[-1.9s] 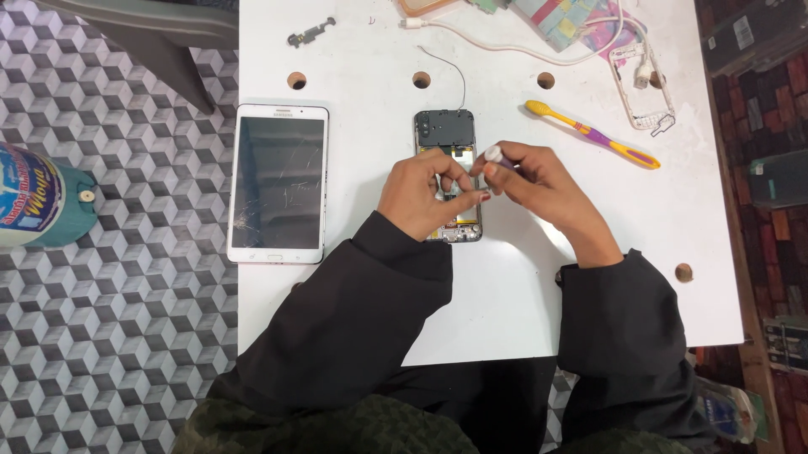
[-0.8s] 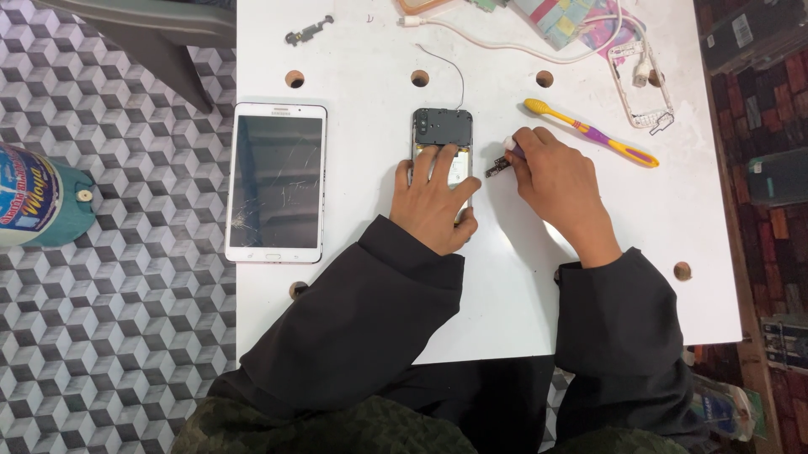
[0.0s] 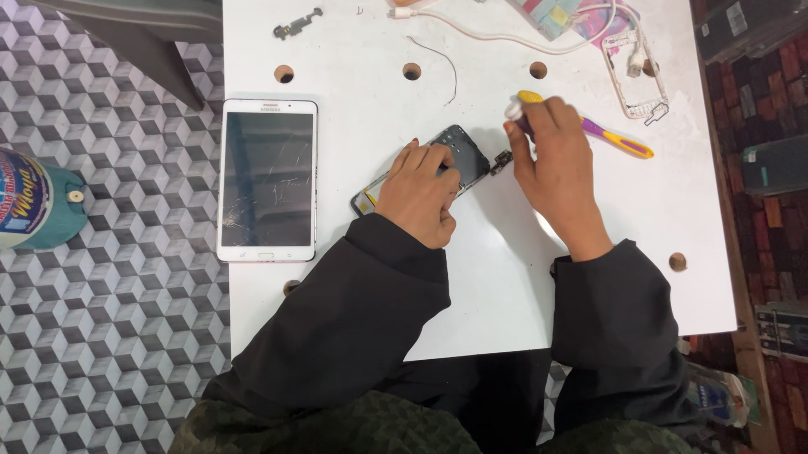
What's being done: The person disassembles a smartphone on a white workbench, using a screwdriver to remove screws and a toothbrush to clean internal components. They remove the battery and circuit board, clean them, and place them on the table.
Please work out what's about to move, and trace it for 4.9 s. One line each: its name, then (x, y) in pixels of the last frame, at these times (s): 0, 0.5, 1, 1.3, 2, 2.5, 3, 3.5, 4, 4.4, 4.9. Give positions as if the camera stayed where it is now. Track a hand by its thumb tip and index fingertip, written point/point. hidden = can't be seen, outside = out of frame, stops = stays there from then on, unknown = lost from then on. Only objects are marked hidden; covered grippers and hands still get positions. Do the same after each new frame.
opened smartphone: (420, 177) (425, 188) stops
purple screwdriver with white cap: (520, 122) (512, 137) (508, 138) (508, 139) (504, 146) (503, 147) (500, 142) (500, 156) (508, 151) (502, 151) (502, 144)
black plastic motherboard cover: (462, 154) (476, 177) (475, 183) stops
left hand: (439, 208)/(446, 201) (467, 203)/(460, 158) (472, 217)/(464, 165) (475, 213)/(471, 160) (472, 217)/(472, 144) (473, 216)/(472, 142) (472, 220)/(467, 143) (472, 218)/(467, 148) (473, 217)/(467, 148) (469, 203)/(469, 164) (474, 219)/(468, 164)
right hand: (513, 126)/(519, 119) (504, 129)/(507, 114) (490, 134)/(499, 121) (491, 136)/(498, 123) (483, 152)/(488, 130) (483, 153)/(489, 131) (497, 154)/(521, 122) (493, 163)/(521, 143) (496, 156)/(529, 139) (496, 157)/(517, 139) (506, 154)/(523, 134)

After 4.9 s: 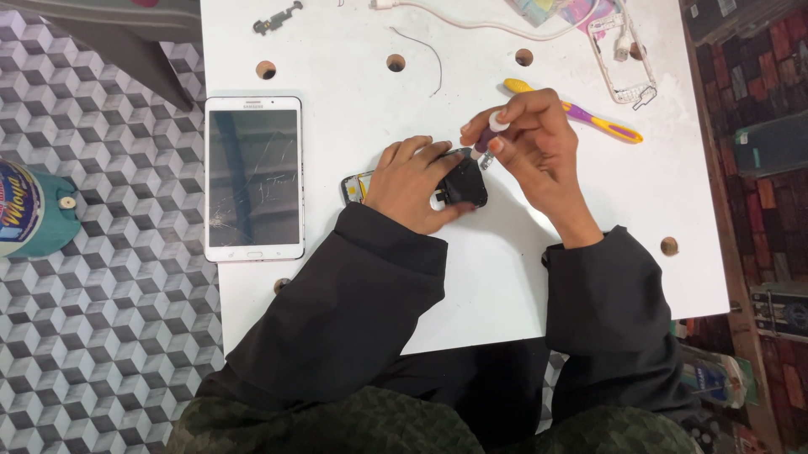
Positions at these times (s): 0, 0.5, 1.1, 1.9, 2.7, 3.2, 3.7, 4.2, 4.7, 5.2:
purple screwdriver with white cap: (487, 135) (492, 130) (489, 146) (492, 144) (512, 132) (515, 134) (502, 154) (537, 123) (548, 128) (493, 158)
black plastic motherboard cover: (465, 180) (462, 179) (462, 179) (464, 174) (479, 169) (511, 142) (510, 144) (510, 144) (510, 144) hidden
left hand: (465, 211)/(456, 156) (466, 213)/(449, 155) (467, 211)/(456, 153) (460, 181)/(462, 169) (451, 172)/(451, 165) (450, 174)/(448, 166) (457, 177)/(459, 166) (469, 186)/(467, 133) (469, 219)/(467, 131) (471, 223)/(463, 150)
right hand: (491, 144)/(507, 124) (486, 136)/(511, 118) (471, 169)/(466, 129) (471, 175)/(463, 135) (486, 157)/(482, 134) (493, 151)/(505, 130) (472, 179)/(469, 171) (514, 138)/(519, 135) (533, 143)/(542, 128) (479, 169)/(470, 152)

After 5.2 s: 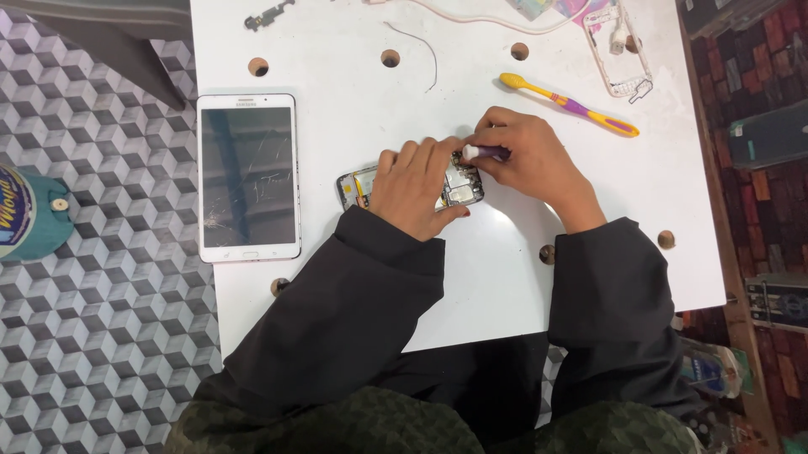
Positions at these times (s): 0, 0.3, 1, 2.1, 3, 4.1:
purple screwdriver with white cap: (489, 153) (482, 146) (481, 147) (481, 148) (480, 149) (470, 162)
left hand: (467, 218)/(457, 144) (456, 200)/(437, 172) (454, 212)/(439, 185) (439, 197)/(433, 191) (420, 187)/(417, 168) (416, 164)/(413, 153)

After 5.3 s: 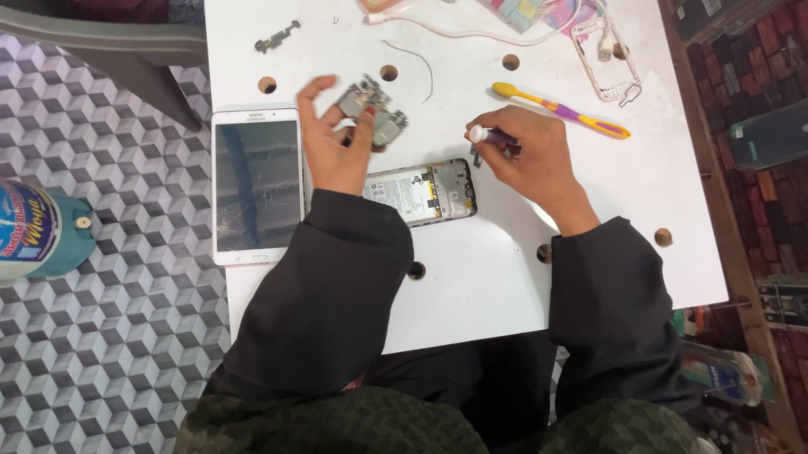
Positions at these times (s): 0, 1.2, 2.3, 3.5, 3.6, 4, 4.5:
purple screwdriver with white cap: (494, 137) (472, 171) (536, 120) (460, 183) (455, 183) (458, 174) (470, 152)
phone main circuit board: (374, 112) (358, 126) stops
left hand: (368, 112)/(336, 80) (422, 145)/(420, 135) (524, 346)/(489, 333) (507, 294)/(490, 292) (507, 294)/(490, 292) (506, 295)/(489, 293) (500, 277)/(480, 279)
right hand: (476, 138)/(476, 129) (465, 171)/(446, 159) (518, 123)/(531, 121) (449, 195)/(431, 176) (441, 202)/(428, 177) (446, 185)/(441, 169) (454, 153)/(453, 163)

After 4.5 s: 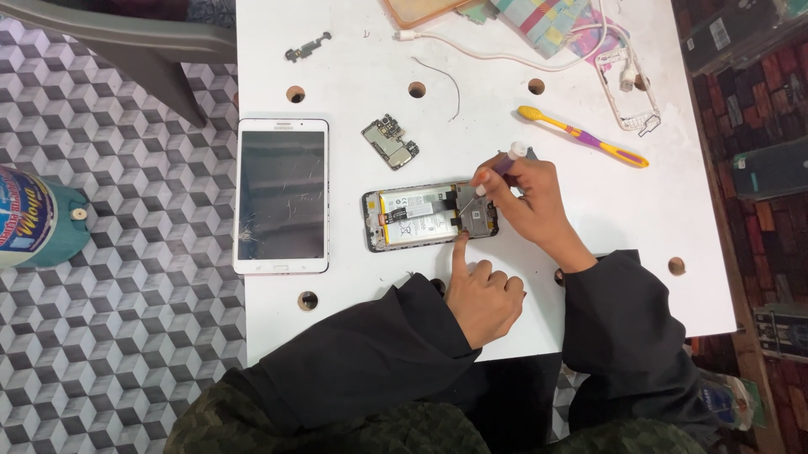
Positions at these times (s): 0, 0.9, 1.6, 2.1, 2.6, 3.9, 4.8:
purple screwdriver with white cap: (497, 172) (506, 153) (505, 153) (500, 164) (506, 152) (527, 141) (523, 144)
left hand: (518, 296)/(498, 296) (519, 297)/(500, 293) (519, 296)/(499, 293) (519, 294)/(500, 293) (519, 295)/(499, 294) (483, 214)/(477, 197) (496, 236)/(477, 196)
right hand: (482, 172)/(479, 181) (498, 149)/(484, 165) (504, 143)/(488, 165) (510, 143)/(490, 174) (506, 145)/(490, 166) (529, 133)/(506, 153) (525, 135)/(503, 157)

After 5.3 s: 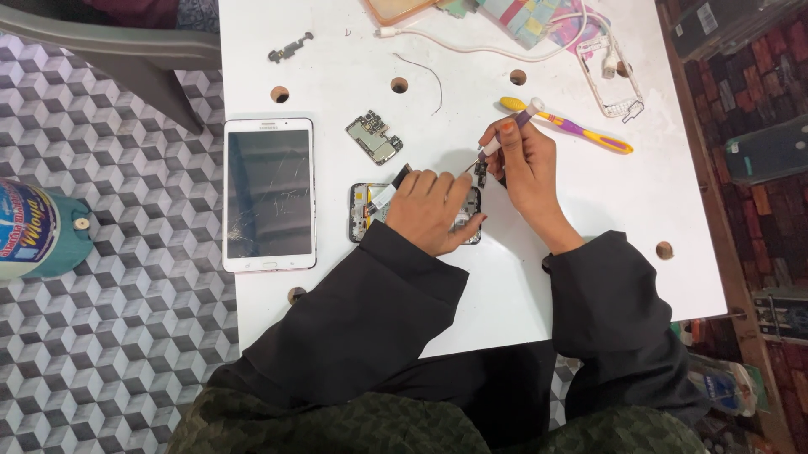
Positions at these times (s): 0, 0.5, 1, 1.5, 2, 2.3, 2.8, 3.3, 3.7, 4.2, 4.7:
opened smartphone: (414, 213) (415, 213) (416, 214) (416, 214) (406, 191) (408, 196) (406, 196) (408, 208) stops
purple screwdriver with white cap: (506, 131) (516, 126) (514, 128) (513, 128) (512, 126) (486, 150) (494, 206) (493, 223) (499, 258) (472, 269) (468, 265)
left hand: (480, 216)/(464, 178) (445, 258)/(434, 197) (450, 247)/(434, 193) (449, 247)/(429, 192) (442, 220)/(429, 165) (441, 218)/(431, 170) (439, 218)/(425, 171) (437, 212)/(423, 182) (429, 197)/(425, 187) (428, 194)/(423, 187) (433, 228)/(433, 176)
right hand: (507, 122)/(487, 144) (516, 119)/(494, 138) (512, 120)/(491, 140) (513, 120)/(491, 141) (509, 122)/(487, 144) (466, 155)/(461, 165) (471, 209)/(467, 207) (472, 216)/(464, 215) (478, 240)/(471, 239) (453, 258)/(457, 249) (460, 245)/(454, 238)

